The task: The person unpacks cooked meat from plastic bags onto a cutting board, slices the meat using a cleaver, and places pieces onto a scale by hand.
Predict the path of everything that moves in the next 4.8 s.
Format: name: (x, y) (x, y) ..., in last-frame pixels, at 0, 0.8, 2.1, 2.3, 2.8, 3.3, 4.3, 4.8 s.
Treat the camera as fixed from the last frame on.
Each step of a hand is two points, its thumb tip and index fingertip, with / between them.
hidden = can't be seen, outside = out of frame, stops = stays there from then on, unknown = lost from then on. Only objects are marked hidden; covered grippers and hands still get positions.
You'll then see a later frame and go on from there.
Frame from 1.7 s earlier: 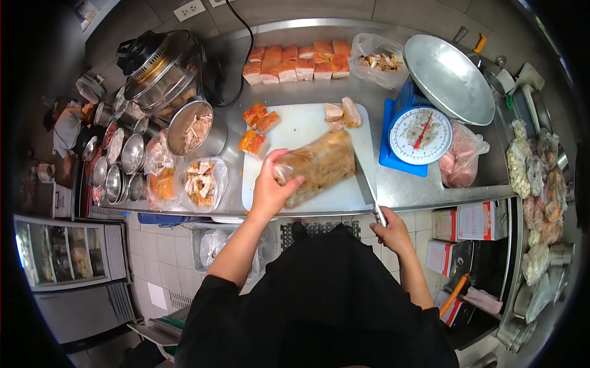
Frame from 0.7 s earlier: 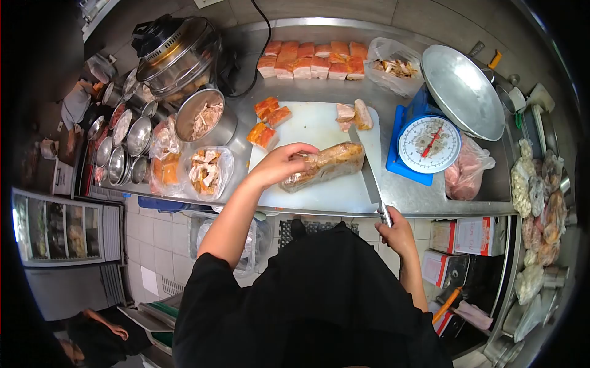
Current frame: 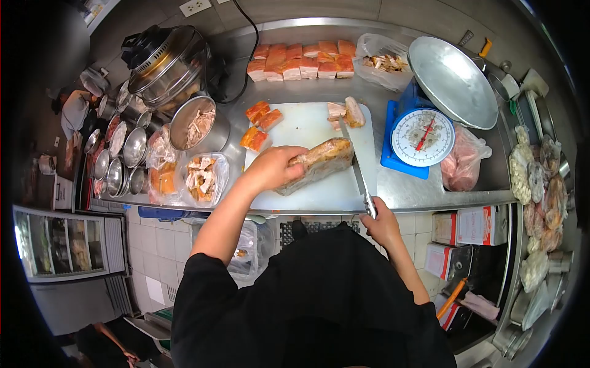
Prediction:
large slab of cooked pork belly: (316, 165) (317, 160) (325, 174) (321, 173) (322, 174) (322, 175) (320, 170) (328, 175)
steel cleaver: (358, 167) (356, 165) (385, 180) (376, 180) (347, 161) (353, 128) (375, 206) (376, 181)
clear plastic wrap: (316, 165) (317, 160) (326, 175) (322, 174) (323, 174) (326, 177) (334, 144) (302, 121)
left hand: (303, 166)/(303, 153) (303, 165)/(303, 149) (299, 170)/(296, 162) (296, 161)/(293, 157) (304, 165)/(296, 166) (318, 144)/(318, 149) (348, 115)/(339, 117) (315, 71)/(310, 78)
right hand: (361, 213)/(368, 199) (361, 212)/(368, 197) (387, 239)/(391, 224) (390, 238)/(395, 228) (387, 196)/(395, 189) (387, 175)/(395, 166) (380, 251)/(388, 251) (380, 222)/(385, 221)

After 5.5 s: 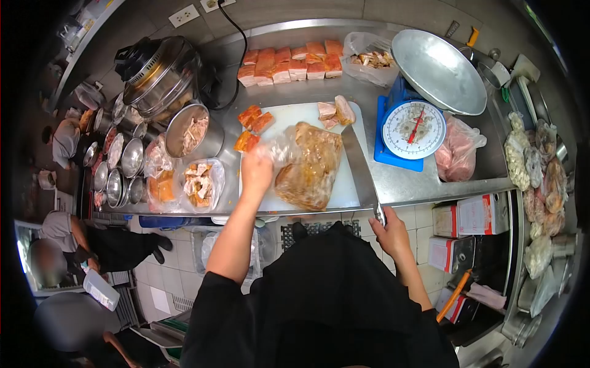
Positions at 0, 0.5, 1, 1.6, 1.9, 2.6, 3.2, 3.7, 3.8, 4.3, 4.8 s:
large slab of cooked pork belly: (310, 166) (297, 159) (290, 164) (324, 162) (312, 163) stops
steel cleaver: (362, 173) (361, 180) (326, 146) (377, 192) (387, 179) (350, 165) (289, 169) (222, 232) (229, 244) (241, 313) (235, 345)
clear plastic wrap: (284, 151) (256, 183) (264, 201) (242, 151) (194, 207) (286, 206) (217, 214) (202, 233) (206, 242) (224, 323) outside
left hand: (267, 154)/(275, 143) (238, 171)/(250, 174) (264, 190)/(272, 188) (203, 137)/(210, 125) (156, 206)/(161, 196) (281, 200)/(267, 177) (202, 218)/(203, 212) (192, 241)/(193, 235) (198, 246)/(198, 240) (221, 326)/(219, 322) outside
right hand: (371, 218)/(379, 211) (373, 223)/(375, 221) (361, 179)/(366, 168) (395, 232)/(397, 230) (406, 225)/(409, 218) (373, 209)/(379, 201) (330, 209)/(335, 196) (260, 234)/(256, 221) (262, 241)/(258, 229) (261, 290)/(251, 285) (250, 339)/(245, 330)

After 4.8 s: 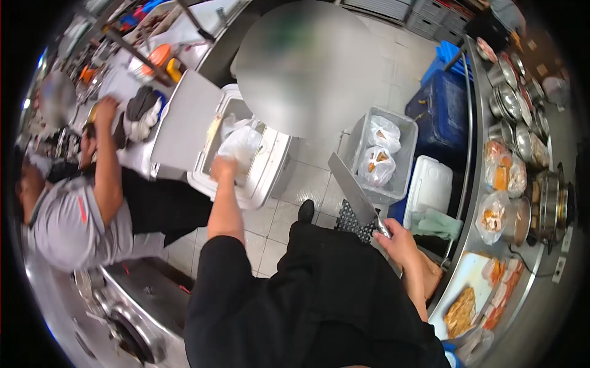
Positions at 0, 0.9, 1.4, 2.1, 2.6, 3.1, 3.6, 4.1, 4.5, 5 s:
large slab of cooked pork belly: (461, 313) (461, 313) (461, 317) (459, 313) (458, 315) (458, 315) (457, 319) (470, 323) (463, 320) (462, 318)
steel cleaver: (354, 192) (453, 329) (445, 349) (445, 349) (444, 350) (441, 347) (440, 348) (442, 359) (437, 346) (440, 344)
left hand: (230, 158)/(221, 158) (454, 264)/(459, 260) (472, 308)/(475, 297) (472, 322)/(478, 310) (464, 331)/(473, 326) (475, 311)/(478, 299) (468, 328)/(468, 318) (465, 326)/(473, 334) (454, 324)/(462, 334) (451, 325)/(459, 331)
right hand: (375, 234)/(382, 226) (421, 347)/(422, 344) (423, 357)/(420, 357) (426, 354)/(421, 354) (423, 357)/(420, 356) (420, 353)/(417, 353) (420, 353)/(417, 354) (424, 363)/(421, 363) (416, 352)/(413, 353) (419, 351)/(417, 353)

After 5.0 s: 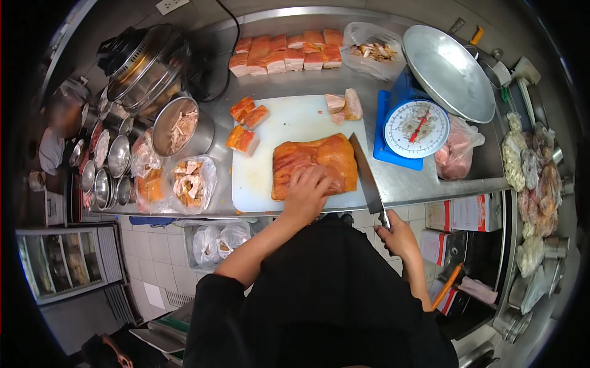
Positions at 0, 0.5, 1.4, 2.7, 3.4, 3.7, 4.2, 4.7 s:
large slab of cooked pork belly: (314, 167) (313, 162) (323, 171) (308, 173) (306, 169) stops
steel cleaver: (367, 177) (378, 200) (361, 158) (370, 170) (359, 167) (352, 164) (340, 143) (340, 149)
left hand: (325, 194)/(330, 176) (295, 145)/(281, 138) (286, 179)/(287, 160) (318, 197)/(321, 157) (327, 134)/(327, 130) stops
right hand: (377, 225)/(383, 217) (396, 245)/(404, 240) (386, 202)/(392, 195) (383, 212)/(390, 204) (377, 211)/(387, 205) (366, 209)/(380, 203) (352, 175)/(366, 175) (352, 185)/(362, 184)

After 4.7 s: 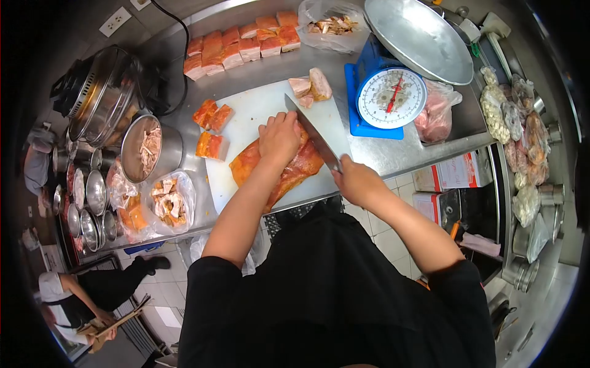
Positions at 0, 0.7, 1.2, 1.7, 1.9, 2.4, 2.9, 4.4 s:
steel cleaver: (314, 135) (318, 141) (371, 142) (375, 157) (359, 157) (319, 132) (340, 144) (343, 161)
thin strip of trimmed pork: hidden (315, 123) (322, 136) (317, 84) (311, 81) stops
left hand: (296, 122)/(293, 115) (293, 130)/(292, 123) (316, 128)/(321, 123) (318, 91)/(315, 73) (303, 88)/(296, 69) (262, 211)/(238, 195) (249, 189)/(225, 168) (263, 147)/(250, 132)
right hand: (334, 171)/(345, 167) (339, 175)/(347, 171) (380, 187)/(387, 188) (383, 203)/(389, 207) (375, 202)/(382, 201) (354, 165)/(361, 156) (379, 170)/(381, 159) (367, 199)/(370, 195)

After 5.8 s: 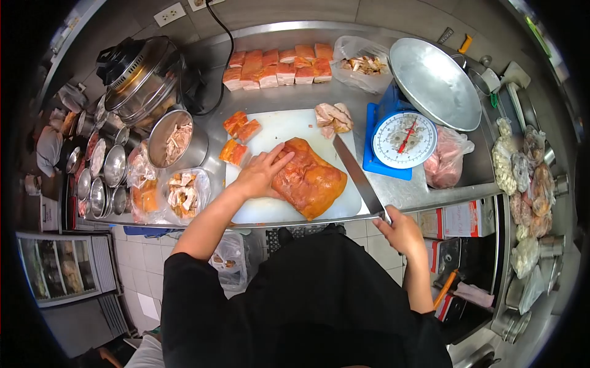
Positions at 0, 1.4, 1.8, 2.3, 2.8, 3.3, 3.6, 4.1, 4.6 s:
steel cleaver: (360, 177) (355, 176) (355, 177) (343, 177) (298, 191) stops
left hand: (280, 197)/(294, 153) (258, 149)/(281, 152) (258, 149)/(280, 153) (272, 158)/(281, 159) (276, 166)/(284, 161) (276, 167)/(283, 162) (277, 166)/(284, 161) (277, 167)/(284, 161) (286, 194)/(285, 184)
right hand: (375, 220)/(384, 218) (361, 217)/(370, 217) (361, 216)/(369, 218) (352, 229)/(357, 224) (313, 239)/(324, 229) (309, 240)/(320, 231) (310, 241)/(322, 234) (309, 240)/(321, 234) (310, 237)/(322, 231)

